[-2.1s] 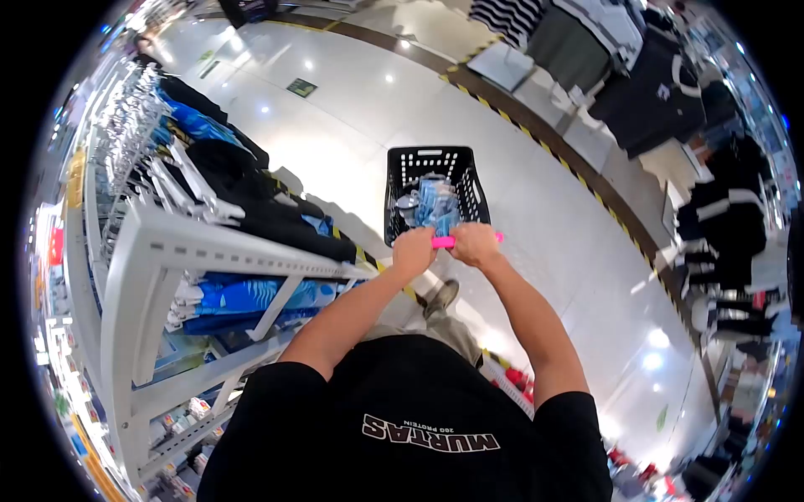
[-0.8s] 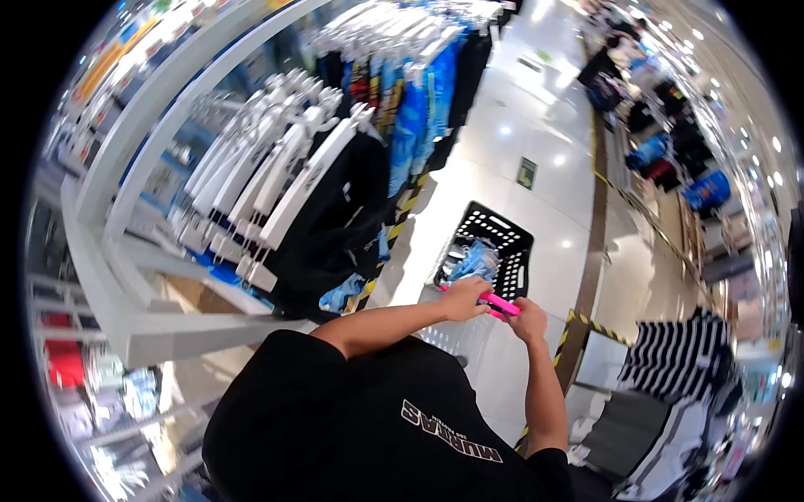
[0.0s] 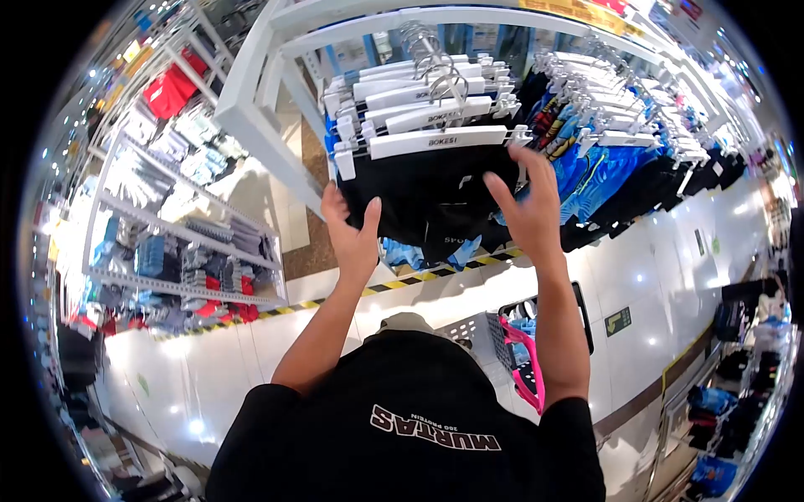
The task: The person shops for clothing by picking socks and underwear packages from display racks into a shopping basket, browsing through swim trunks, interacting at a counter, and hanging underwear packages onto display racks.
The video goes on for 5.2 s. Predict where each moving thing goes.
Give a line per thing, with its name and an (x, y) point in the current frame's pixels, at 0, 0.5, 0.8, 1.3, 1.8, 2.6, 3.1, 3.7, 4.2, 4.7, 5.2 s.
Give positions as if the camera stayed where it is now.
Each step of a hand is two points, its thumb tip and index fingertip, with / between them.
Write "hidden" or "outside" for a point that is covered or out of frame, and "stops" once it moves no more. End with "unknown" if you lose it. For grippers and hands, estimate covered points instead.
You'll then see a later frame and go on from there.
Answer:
black swim trunks with white logo on hanger: (431, 195) (435, 204) (468, 246) (526, 320) (449, 263) (447, 202) (440, 197) stops
blue leaf-print swim trunks on hanger: (601, 178) (601, 178) (601, 178) (601, 178) (601, 178) (601, 178) (601, 178) (614, 183) (621, 256) (634, 302) (602, 248)
left hand: (372, 200)/(340, 185) (370, 228)/(366, 229) (388, 289)/(405, 264) (462, 270)/(465, 259) (427, 271)/(435, 263) (382, 254)/(377, 239) (435, 301)/(430, 301) (543, 249)/(532, 223) (589, 298)/(604, 268) (591, 356)/(598, 350) (565, 267)/(567, 265)
right hand: (492, 181)/(513, 154) (442, 126)/(458, 133) (546, 159)/(530, 171) (594, 225)/(570, 244) (473, 129)/(480, 153) (520, 156)/(538, 150) (646, 128)/(653, 133) (664, 134)/(667, 143) (705, 219)/(693, 219) (703, 268)/(699, 272) (688, 161)/(673, 163)

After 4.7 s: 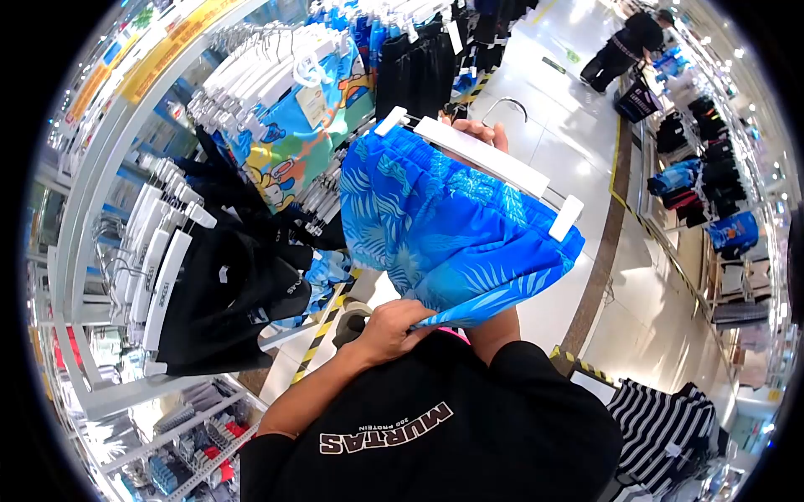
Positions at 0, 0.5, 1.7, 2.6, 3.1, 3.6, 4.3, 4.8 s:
black shopping basket with pink handle: (451, 275) (451, 275) (466, 258) (492, 182) (508, 148) (508, 132) (496, 77) (496, 77)
blue leaf-print swim trunks on hanger: (452, 226) (372, 214) (324, 151) stops
black shorts with elastic waist on hanger: (415, 73) (415, 73) (415, 73) (415, 73) (415, 73) (415, 73) (415, 73) (455, 30)
left hand: (432, 329)/(433, 319) (334, 278)/(338, 271) (446, 301)/(434, 292) (503, 192)/(493, 184) (419, 202)/(413, 207) (398, 178)/(396, 180) (414, 67)/(384, 67) (427, 71)/(400, 51)
right hand: (500, 126)/(491, 139) (341, 56)/(335, 77) (471, 307)/(477, 316) (522, 184)/(528, 203) (538, 138)/(543, 154) (542, 119)/(548, 134) (430, 0)/outside outside

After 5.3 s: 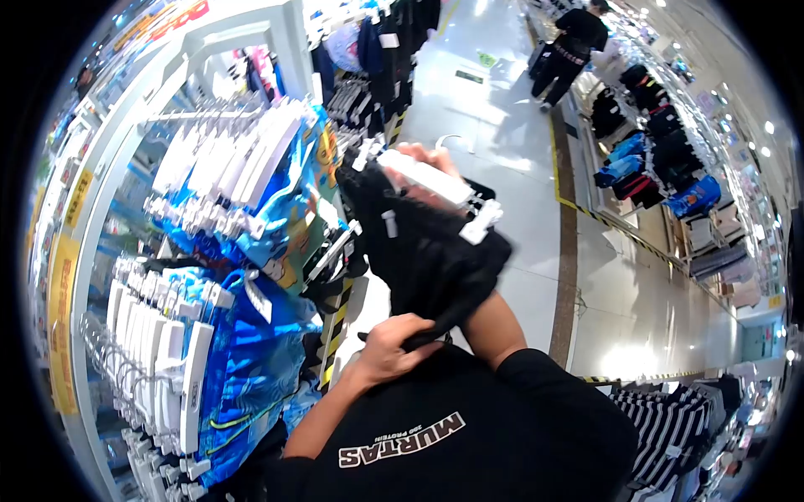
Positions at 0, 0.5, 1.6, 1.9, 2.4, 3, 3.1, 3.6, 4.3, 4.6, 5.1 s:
black shopping basket with pink handle: (394, 251) (394, 251) (394, 251) (394, 251) (434, 207) (472, 156) (480, 147) (499, 121) (479, 104) (451, 98) (426, 86)
black shorts with elastic waist on hanger: (427, 251) (417, 249) (301, 249) (307, 244) stops
left hand: (431, 343)/(429, 327) (417, 342)/(414, 324) (304, 301)/(300, 301) (316, 312)/(310, 311) (344, 374)/(343, 376) (375, 307)/(371, 311) (382, 298)/(378, 301) (418, 240)/(413, 243) (426, 190)/(425, 193) (420, 167)/(418, 169) (406, 142)/(404, 144)
right hand: (439, 148)/(413, 152) (432, 147)/(414, 159) (291, 157)/(289, 140) (399, 202)/(405, 185) (438, 218)/(457, 218) (455, 167)/(470, 169) (458, 159)/(474, 162) (479, 142)/(490, 141) (476, 120)/(485, 121) (465, 113)/(474, 114) (388, 30)/(388, 17)

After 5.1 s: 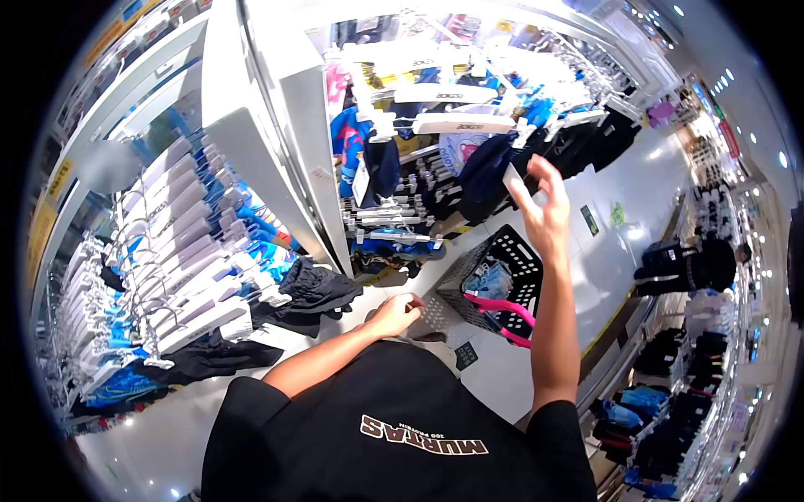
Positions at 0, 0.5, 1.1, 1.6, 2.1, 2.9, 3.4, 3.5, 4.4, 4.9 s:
black shopping basket with pink handle: (498, 284) (498, 284) (498, 284) (498, 284) (498, 284) (498, 284) (498, 284) (498, 284) (538, 270) (571, 249)
navy swim caps on hanger: (440, 157) (446, 144) (517, 306) (500, 296) (528, 290) (491, 255) (406, 158) (417, 154) (455, 144) (455, 144)
left hand: (421, 310)/(421, 305) (418, 278)/(421, 275) (482, 297)/(503, 305) (469, 275)/(487, 286) (453, 248)/(471, 258) (442, 241)/(459, 250) (413, 240)/(430, 253) (416, 241)/(432, 254) (457, 264)/(458, 271) (523, 236)/(518, 236)
right hand: (511, 188)/(533, 164) (492, 132)/(506, 117) (549, 255)/(560, 257) (536, 258)/(541, 255) (565, 259)/(565, 245) (532, 185)/(537, 188) (480, 125)/(480, 116) (476, 121)/(478, 109) (521, 308)/(531, 313) (545, 270)/(554, 277)

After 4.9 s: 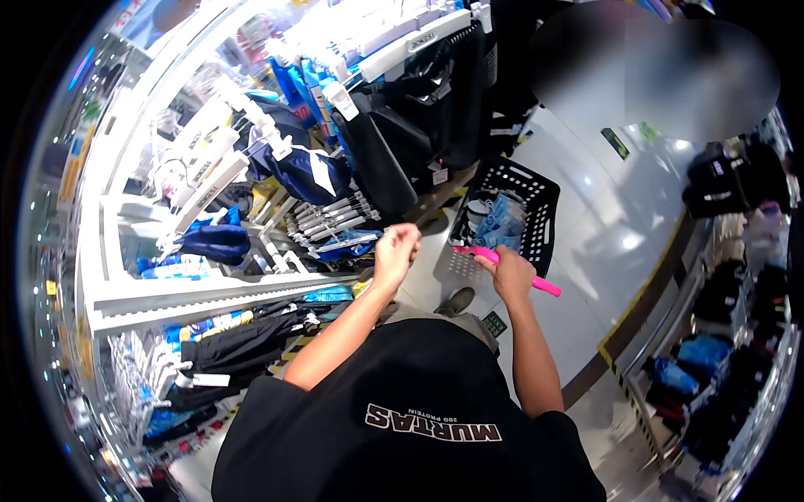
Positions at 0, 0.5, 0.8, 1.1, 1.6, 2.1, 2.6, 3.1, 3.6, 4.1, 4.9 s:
black shopping basket with pink handle: (505, 223) (533, 184) (541, 177) (546, 172) stops
black swim trunks with teal stripes on hanger: (408, 125) (408, 125) (408, 125) (429, 107) (411, 129) (432, 111) (550, 167) (470, 145) (453, 137) (440, 149) (424, 120)
left hand: (413, 233)/(414, 231) (385, 146)/(332, 134) (364, 128)/(351, 120) (370, 115)/(365, 105) (349, 109)/(342, 103) (380, 125)/(370, 104) (518, 229)/(515, 211) (456, 175)/(441, 138) (427, 128)/(406, 96) (381, 116)/(376, 103) (359, 110)/(325, 101)
right hand: (476, 258)/(500, 260) (498, 180)/(516, 187) (505, 169)/(522, 175) (498, 110)/(515, 102) (391, 50)/(403, 35) (415, 55)/(434, 25) (635, 81)/(597, 71) (457, 20)/(482, 37) (424, 56)/(464, 54) (393, 65)/(425, 34) (501, 57)/(516, 36)

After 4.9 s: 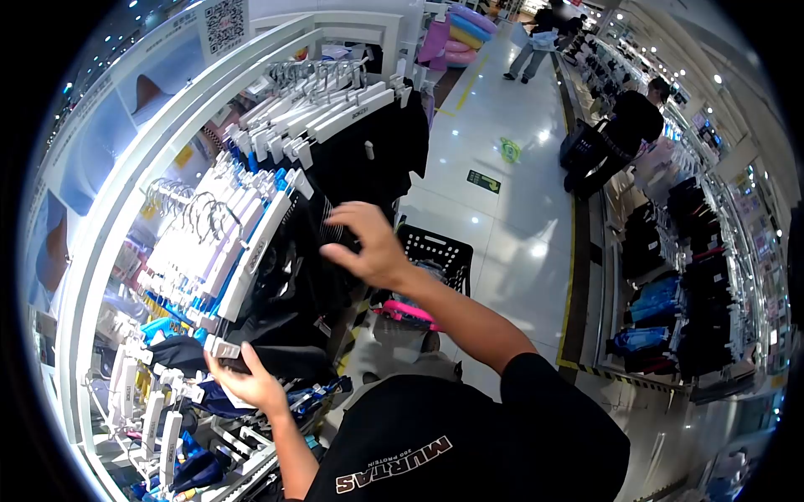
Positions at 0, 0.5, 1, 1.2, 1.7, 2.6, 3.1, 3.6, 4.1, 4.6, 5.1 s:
black shopping basket with pink handle: (430, 270) (439, 274) (469, 244) (471, 229) (461, 199) (459, 165) (471, 154) (482, 143) (480, 133) (482, 131) (483, 125)
left hand: (243, 349)/(214, 350) (435, 307)/(427, 304) (471, 257)/(466, 260) (480, 238)/(476, 241) (488, 203)/(486, 206) (473, 158)/(471, 160) (475, 140)/(473, 143) (486, 128)/(483, 131) (490, 123)/(489, 124) (493, 119)/(490, 121) (495, 114)/(492, 115)
right hand: (332, 250)/(338, 217) (592, 112)/(563, 102) (600, 102)/(576, 95) (597, 104)/(573, 100) (575, 90)/(556, 93) (516, 138)/(516, 142) (550, 144)/(550, 150) (560, 117)/(560, 122) (568, 92)/(567, 101) (565, 96)/(565, 107) (575, 82)/(568, 87)

